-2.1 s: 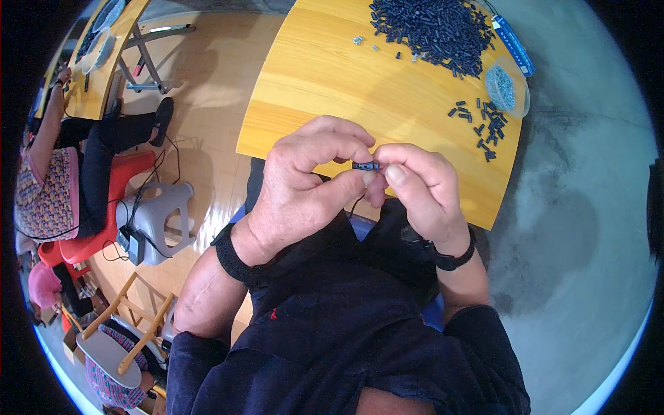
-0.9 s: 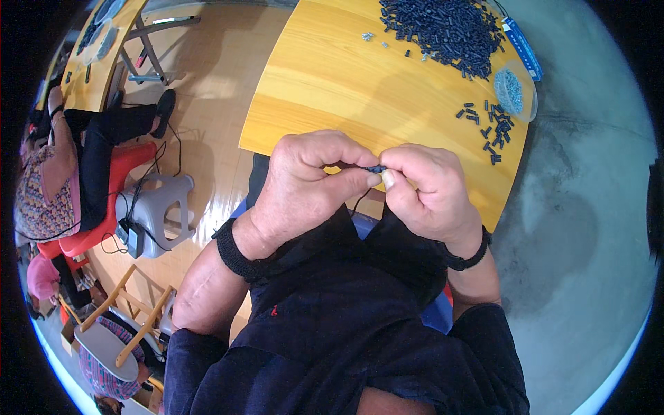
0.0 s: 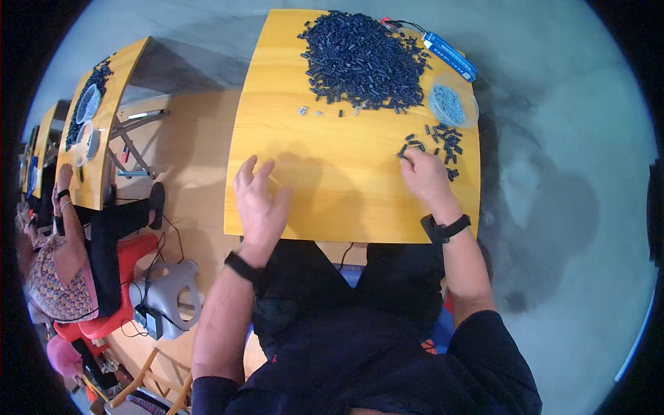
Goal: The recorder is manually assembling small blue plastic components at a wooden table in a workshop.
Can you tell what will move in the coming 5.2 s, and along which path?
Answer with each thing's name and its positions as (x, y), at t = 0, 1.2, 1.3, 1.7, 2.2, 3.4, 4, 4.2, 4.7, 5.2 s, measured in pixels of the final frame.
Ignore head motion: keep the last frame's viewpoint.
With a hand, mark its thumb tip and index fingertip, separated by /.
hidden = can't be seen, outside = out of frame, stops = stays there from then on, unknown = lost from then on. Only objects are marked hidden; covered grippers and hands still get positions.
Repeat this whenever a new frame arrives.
dark blue plastic connector: (403, 151) (407, 137) stops
blue plastic stool: (351, 276) (351, 276) (351, 276) (351, 276) (346, 276) (340, 310) (345, 308) stops
left hand: (284, 188)/(269, 165) (285, 177)/(269, 162) (281, 179)/(265, 163) (228, 268)/(219, 246) (245, 354)/(227, 324) (238, 375)/(225, 352) (302, 293)/(300, 267) (312, 294)/(311, 270) (310, 272)/(306, 253) (326, 252)/(322, 235)
right hand: (402, 161)/(406, 161) (398, 188)/(401, 192) (408, 241)/(410, 243) (442, 313)/(439, 310) (427, 315)/(419, 296) (430, 331)/(427, 332) (421, 156)/(424, 157) (407, 150)/(410, 149) (417, 127)/(419, 120) (402, 105)/(407, 105)

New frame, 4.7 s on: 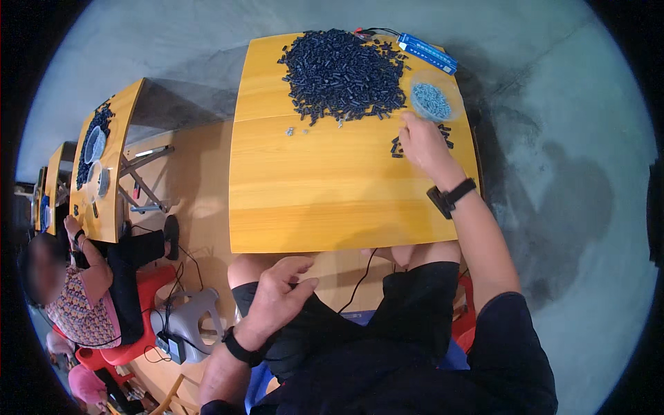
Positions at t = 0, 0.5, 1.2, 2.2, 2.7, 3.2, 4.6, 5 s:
dark blue plastic connector housing: hidden hidden (334, 197) (316, 201) stops
left hand: (314, 282)/(310, 264) (328, 262)/(324, 246) (341, 211)/(336, 190) (319, 204)/(317, 202) stops
right hand: (404, 129)/(405, 122) (389, 110)/(395, 110) (341, 194)/(342, 196) (345, 127)/(352, 129) (352, 128)/(352, 127) (349, 132)/(350, 130) (345, 127)/(346, 127) (350, 130)/(350, 128)

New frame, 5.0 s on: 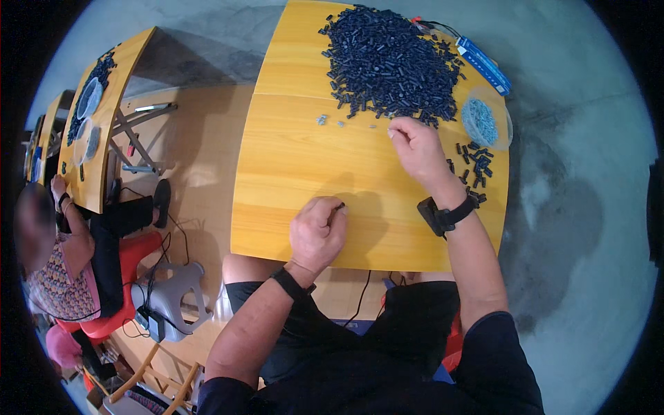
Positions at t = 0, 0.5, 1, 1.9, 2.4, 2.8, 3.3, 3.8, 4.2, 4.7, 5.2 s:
dark blue plastic connector housing: (339, 206) (337, 199) (365, 276) (375, 341) (373, 339) (372, 331) (360, 296) (350, 267) (344, 250) (341, 231) (339, 226)
small silver metal insert: (391, 133) (391, 176) (396, 311) (383, 403) hidden hidden hidden hidden hidden hidden hidden
left hand: (341, 209)/(339, 206) (340, 206)/(337, 199) (368, 287)/(369, 272) (375, 348)/(381, 340) (374, 346)/(380, 337) (373, 337)/(380, 329) (360, 318)/(368, 309) (348, 275)/(351, 264) (344, 259)/(346, 248) (343, 237)/(344, 232) (340, 232)/(341, 227)
right hand: (393, 131)/(393, 130) (394, 170)/(390, 169) (402, 274)/(396, 275) (394, 352)/(388, 358) (389, 352)/(382, 357) (389, 343)/(381, 346) (374, 327)/(367, 328) (413, 174)/(410, 171) (436, 118)/(433, 115) (443, 126)/(442, 128) (435, 122)/(437, 125)

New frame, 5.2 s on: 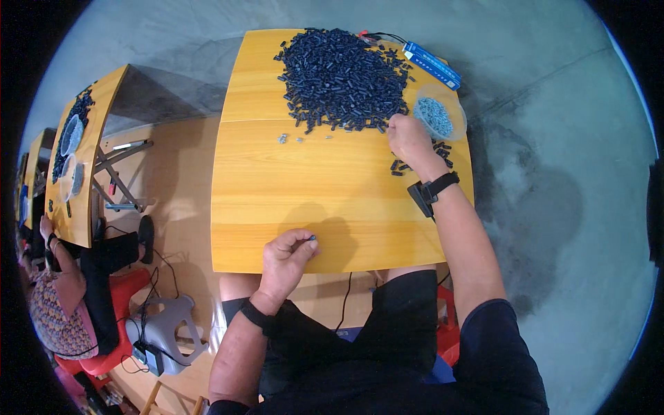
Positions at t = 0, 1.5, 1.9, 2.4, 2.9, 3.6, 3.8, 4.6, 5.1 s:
dark blue plastic connector housing: (311, 238) (335, 327) (338, 325) (343, 317) (342, 317) (337, 315) (337, 314) (337, 313) (344, 326)
small dark blue plastic plug: (387, 124) (343, 330) (346, 329) (350, 327) (347, 326) (345, 319) (342, 319) (343, 316) (354, 325)
left hand: (312, 243)/(313, 239) (338, 337)/(340, 321) (339, 333)/(344, 320) (341, 326)/(348, 314) (340, 325)/(348, 312) (341, 322)/(344, 311) (341, 322)/(344, 311) (336, 321)/(337, 312) (343, 332)/(345, 321)
right hand: (390, 128)/(393, 130) (351, 325)/(344, 323) (356, 327)/(346, 322) (364, 324)/(353, 326) (360, 321)/(349, 325) (359, 314)/(349, 317) (356, 313)/(346, 316) (352, 312)/(341, 312) (362, 323)/(352, 317)

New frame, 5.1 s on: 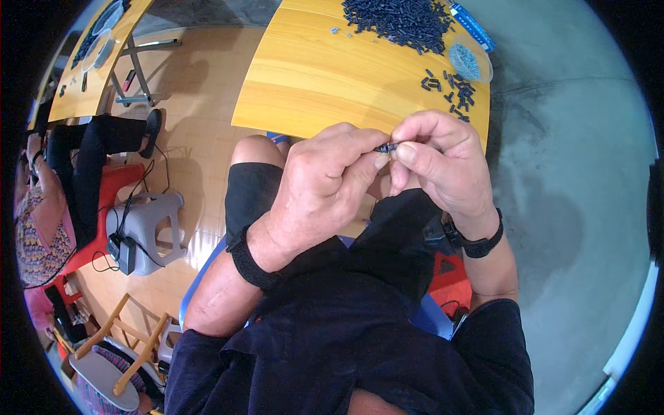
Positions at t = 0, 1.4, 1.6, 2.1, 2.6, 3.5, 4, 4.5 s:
dark blue plastic connector housing: (382, 148) (387, 159) (388, 156) (390, 161) (397, 172) (395, 175) (397, 182) (401, 178)
small dark blue plastic plug: (393, 146) (399, 158) (400, 155) (402, 160) (407, 171) hidden hidden hidden
left hand: (378, 158)/(385, 141) (382, 169)/(388, 155) (383, 168)/(387, 153) (390, 168)/(394, 153) (399, 181)/(402, 167) (394, 182)/(405, 171) (396, 189)/(408, 179) (401, 196)/(404, 178)
right hand: (402, 143)/(393, 137) (412, 153)/(401, 147) (416, 151)/(402, 145) (419, 157)/(403, 152) (410, 164)/(387, 187) (403, 171)/(390, 201) (399, 172)/(394, 208) (419, 166)/(396, 206)

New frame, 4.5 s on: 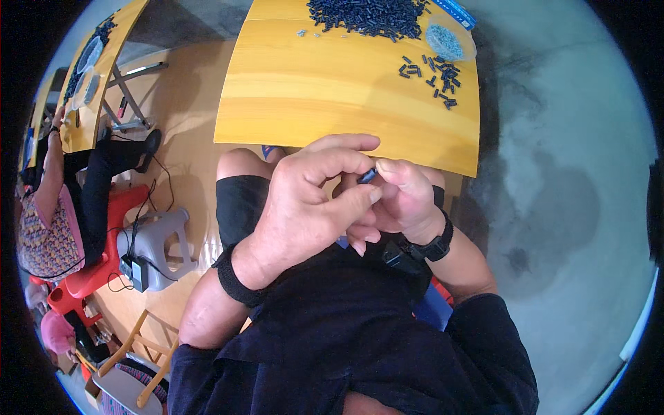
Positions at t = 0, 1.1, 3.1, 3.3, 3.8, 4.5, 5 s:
dark blue plastic connector housing: (366, 176) (365, 174) (359, 165) (360, 163) (358, 165) (350, 164) (351, 162)
left hand: (370, 195)/(371, 176) (362, 184)/(363, 166) (364, 178)/(372, 159) (360, 178)/(368, 155) (364, 178)/(360, 155) (352, 176)/(354, 157) (352, 173)/(354, 157)
right hand: (383, 161)/(365, 206) (383, 158)/(341, 175) (378, 145)/(337, 174) (380, 142)/(340, 171) (378, 144)/(347, 174) (372, 144)/(342, 181) (380, 139)/(332, 170)

